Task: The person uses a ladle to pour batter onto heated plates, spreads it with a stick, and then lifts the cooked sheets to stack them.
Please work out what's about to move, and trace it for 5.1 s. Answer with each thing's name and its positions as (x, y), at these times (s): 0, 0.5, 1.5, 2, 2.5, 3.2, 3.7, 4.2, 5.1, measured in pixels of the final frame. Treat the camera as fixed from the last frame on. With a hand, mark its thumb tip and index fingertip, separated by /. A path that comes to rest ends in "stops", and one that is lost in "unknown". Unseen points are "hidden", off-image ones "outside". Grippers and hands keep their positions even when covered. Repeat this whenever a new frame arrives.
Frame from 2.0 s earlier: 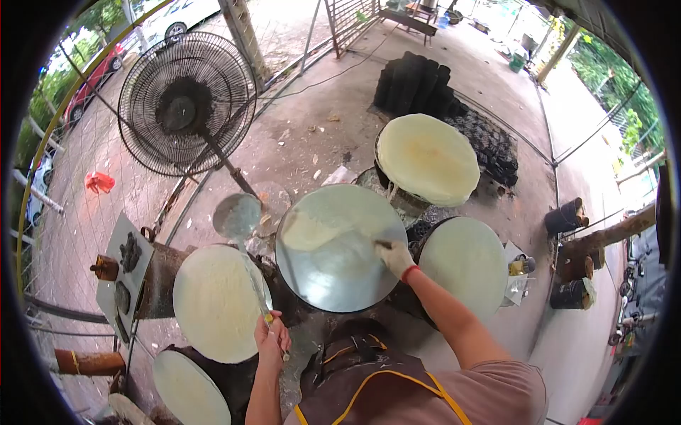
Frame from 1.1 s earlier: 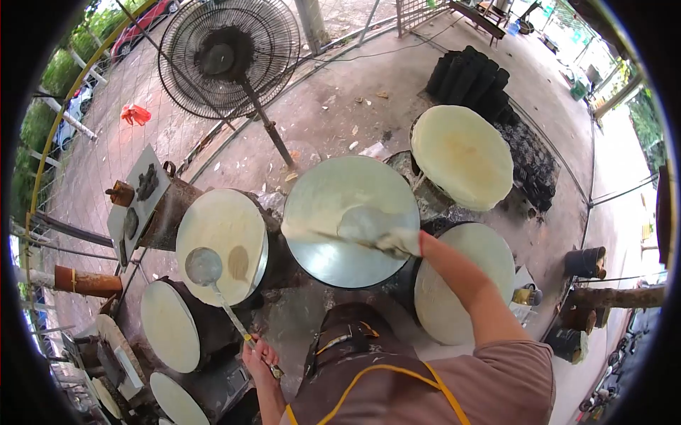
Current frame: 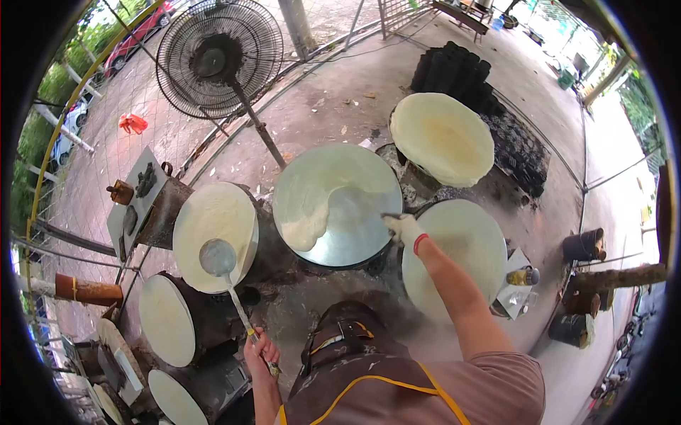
long-handled metal ladle: (234, 295) (204, 313) (201, 332) (257, 338) (276, 329) (268, 311) (297, 316) (298, 288) (242, 332)
flat spreader stick with wooden handle: (383, 216) (290, 278) (326, 294) (373, 284) (390, 242) (381, 261) (384, 230) (368, 248) (321, 282)
left hand: (262, 338)/(260, 329) (214, 356)/(216, 349) (214, 371)/(219, 368) (271, 376)/(278, 373) (285, 373)/(291, 367) (268, 350)/(272, 348) (297, 351)/(299, 350) (307, 318)/(304, 322) (256, 356)/(253, 365)
right hand: (383, 219)/(383, 221) (290, 286)/(289, 283) (320, 296)/(318, 297) (376, 293)/(376, 290) (393, 257)/(397, 250) (376, 268)/(376, 259) (383, 235)/(384, 233) (376, 257)/(372, 256) (324, 298)/(324, 288)

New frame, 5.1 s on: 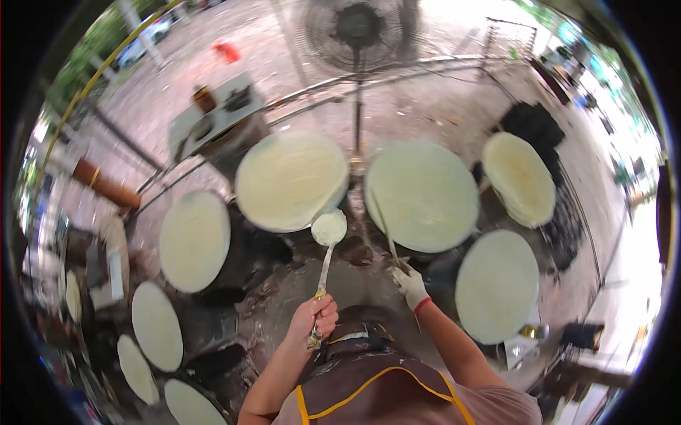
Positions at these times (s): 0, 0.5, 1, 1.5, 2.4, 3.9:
long-handled metal ladle: (325, 268) (166, 302) (146, 310) (143, 312) (173, 247) (316, 229)
flat spreader stick with wooden handle: (394, 255) (225, 201) (212, 217) (220, 210) (337, 183) (482, 174)
round pale cooked sheet: (194, 241) (194, 241) (190, 243) (191, 231) (287, 179) (533, 167)
left hand: (327, 299)/(319, 307) (176, 318)/(177, 321) (155, 323)/(156, 326) (152, 323)/(153, 327) (173, 268)/(175, 268) (315, 260)/(315, 273)
right hand: (392, 271)/(393, 263) (220, 211)/(229, 205) (203, 224)/(218, 223) (210, 219)/(217, 217) (328, 186)/(339, 189) (481, 180)/(482, 175)

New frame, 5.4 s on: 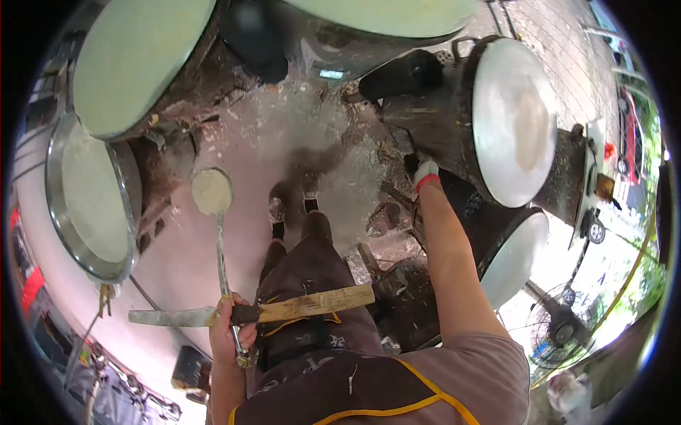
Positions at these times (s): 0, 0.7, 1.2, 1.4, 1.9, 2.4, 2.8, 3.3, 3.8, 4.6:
long-handled metal ladle: (221, 255) (231, 237) (227, 236) (208, 245) (86, 291) (80, 234) hidden hidden outside (522, 315)
flat spreader stick with wooden handle: (251, 312) (259, 296) (255, 295) (238, 303) (99, 273) (77, 209) hidden hidden (399, 349) (486, 331)
left hand: (222, 298)/(236, 302) (232, 281)/(245, 283) (229, 281)/(243, 283) (222, 292)/(232, 295) (111, 322)/(119, 321) (92, 258)/(94, 257) unknown
right hand: (421, 151)/(418, 148) (416, 148)/(414, 146) (399, 152)/(392, 149) (300, 216)/(287, 212) (108, 292)/(100, 257) (78, 214)/(85, 211) unknown

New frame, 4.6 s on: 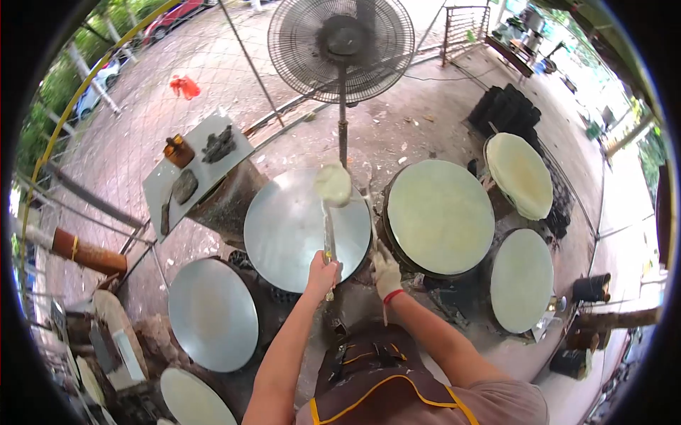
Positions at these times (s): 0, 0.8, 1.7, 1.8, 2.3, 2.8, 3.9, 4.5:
long-handled metal ladle: (329, 225) (270, 207) (244, 240) (239, 246) (232, 269) (233, 292) (293, 314) (230, 328)
flat spreader stick with wooden handle: (376, 244) (356, 245) (306, 233) (333, 230) (301, 225) (336, 243) (333, 246) (319, 304)
left hand: (336, 263)/(332, 260) (261, 245)/(257, 236) (227, 285)/(225, 263) (226, 292)/(223, 271) (242, 321)/(237, 311) (261, 319)/(256, 317) (323, 353)/(309, 347) (263, 378)/(260, 370)
right hand: (376, 255)/(378, 243) (345, 247)/(346, 241) (308, 238)/(309, 239) (332, 234)/(332, 232) (310, 228)/(311, 228) (337, 237)/(337, 241) (341, 241)/(341, 245) (324, 316)/(322, 313)

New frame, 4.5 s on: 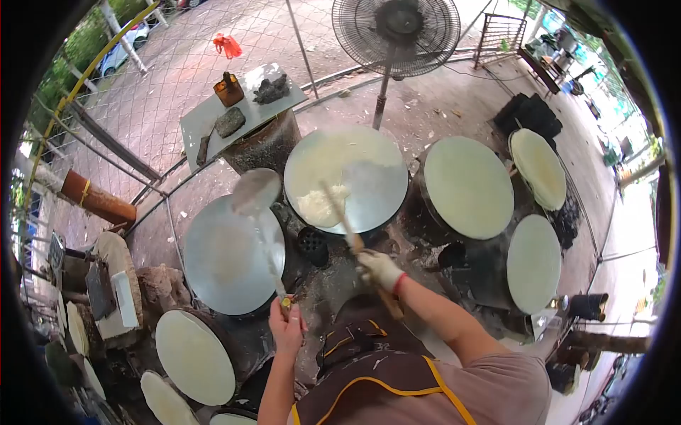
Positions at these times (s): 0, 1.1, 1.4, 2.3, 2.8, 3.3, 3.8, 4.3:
long-handled metal ladle: (268, 246) (241, 312) (296, 293) (335, 265) (337, 261) (359, 268) (354, 219) (360, 220)
flat spreader stick with wooden handle: (355, 242) (347, 254) (395, 234) (400, 196) (412, 202) (396, 181) (390, 227) (387, 227)
left hand: (294, 306)/(291, 298) (275, 355)/(271, 344) (330, 338)/(325, 330) (363, 313)/(358, 305) (356, 304)/(354, 295) (373, 299)/(371, 298) (378, 249)/(375, 249) (370, 256)/(371, 254)
right hand: (360, 255)/(356, 253) (347, 269)/(349, 269) (397, 246)/(397, 245) (402, 204)/(398, 196) (411, 208)/(408, 202) (401, 185)/(396, 183) (400, 240)/(394, 239) (399, 229)/(392, 223)

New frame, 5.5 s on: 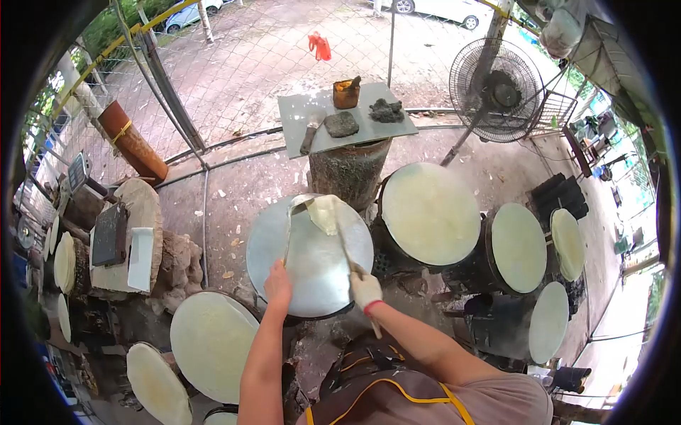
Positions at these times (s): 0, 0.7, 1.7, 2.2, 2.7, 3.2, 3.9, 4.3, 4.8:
long-handled metal ladle: (288, 234) (267, 254) (228, 298) (240, 357) (266, 381) (293, 389) (288, 406) outside outside
flat spreader stick with wooden handle: (352, 266) (320, 253) (310, 255) (330, 250) (323, 225) (338, 236) (368, 293) (322, 346) (322, 346)
left hand: (287, 274)/(280, 265) (254, 302)/(251, 279) (261, 337)/(256, 329) (286, 375)/(278, 371) (308, 389)/(300, 387) (336, 394)/(327, 393) (320, 423)/(316, 417) outside outside
right hand: (354, 274)/(356, 268) (325, 261)/(327, 256) (320, 262)/(318, 260) (339, 249)/(337, 251) (327, 228)/(328, 234) (341, 237)/(338, 239) (375, 308)/(369, 304) (321, 358)/(322, 351) (324, 350)/(325, 347)

